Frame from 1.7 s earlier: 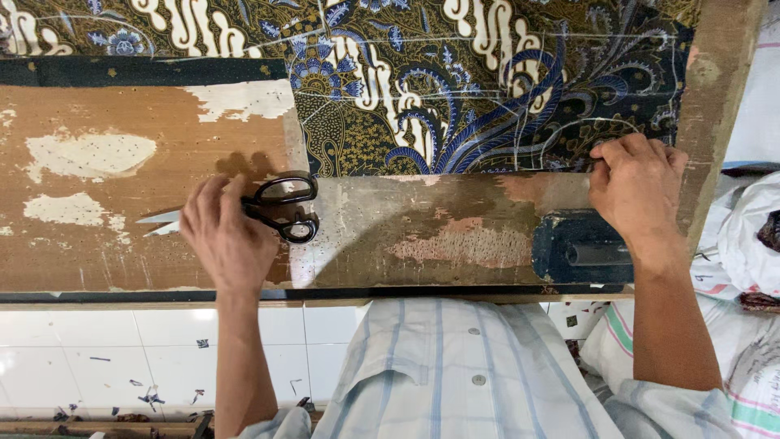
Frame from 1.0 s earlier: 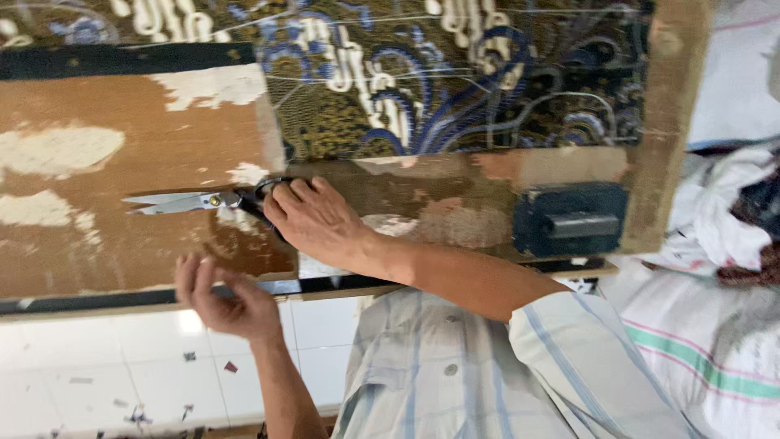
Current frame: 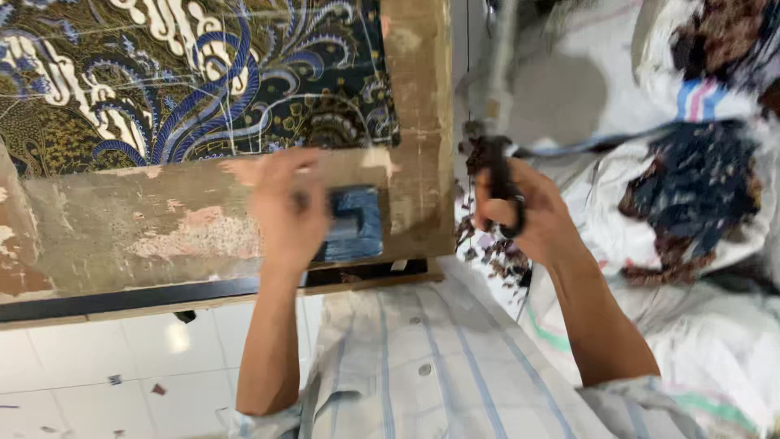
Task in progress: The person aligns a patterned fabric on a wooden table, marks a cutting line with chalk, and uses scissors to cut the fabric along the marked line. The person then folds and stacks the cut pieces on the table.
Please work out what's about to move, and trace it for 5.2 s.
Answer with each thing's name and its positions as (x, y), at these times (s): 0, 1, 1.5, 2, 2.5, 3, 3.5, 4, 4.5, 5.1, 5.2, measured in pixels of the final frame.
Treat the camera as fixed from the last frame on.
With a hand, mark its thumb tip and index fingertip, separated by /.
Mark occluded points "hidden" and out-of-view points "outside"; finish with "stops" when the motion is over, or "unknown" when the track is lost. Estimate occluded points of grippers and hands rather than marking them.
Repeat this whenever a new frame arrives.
black-handled scissors: (495, 122) (447, 72) outside outside outside outside outside outside outside outside outside
left hand: (312, 182)/(313, 162) (325, 93)/(302, 78) (337, 69)/(316, 49) (345, 86)/(329, 64) (349, 83)/(331, 63) (348, 81)/(330, 64) (348, 79)/(329, 63) (352, 64)/(322, 60) (316, 55)/(273, 64) (324, 55)/(286, 67) (325, 55)/(288, 67)
right hand: (486, 208)/(480, 185) (490, 85)/(482, 102) outside outside outside outside outside outside outside outside outside

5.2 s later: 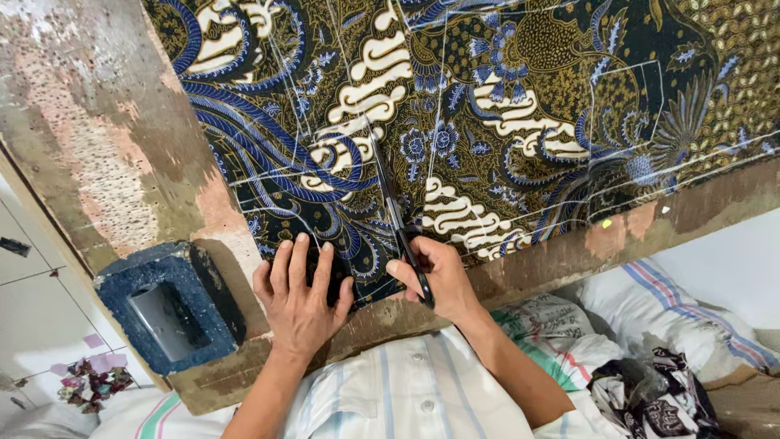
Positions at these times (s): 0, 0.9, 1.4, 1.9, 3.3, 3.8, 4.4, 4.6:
black-handled scissors: (392, 212) (378, 156) (364, 103) (349, 46) outside outside outside outside
right hand: (391, 266)/(402, 271) (375, 210)/(385, 220) (360, 161)/(373, 176) (345, 117)/(364, 138) (355, 29)/(376, 51) outside outside outside

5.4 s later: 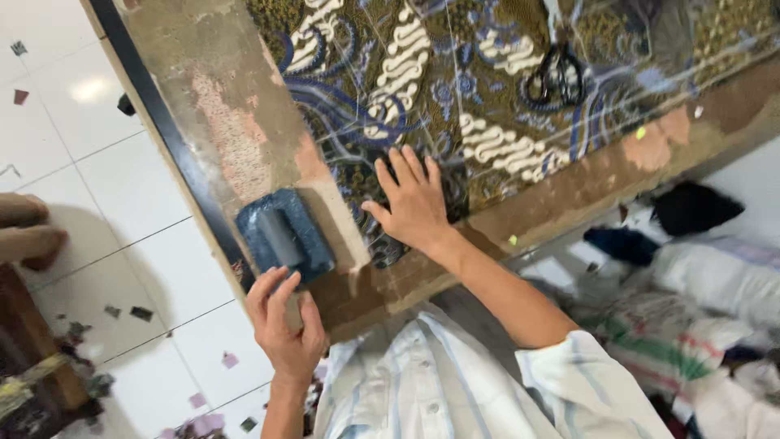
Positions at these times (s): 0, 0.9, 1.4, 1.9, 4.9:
patterned batik fabric piece: (347, 85) (363, 116) (397, 134) (363, 150) (338, 145)
left hand: (303, 289)/(294, 271) (298, 170)/(303, 143) outside outside/(272, 7) (272, 75)/(291, 85)
right hand: (369, 203)/(381, 163) (406, 209)/(412, 214) unknown

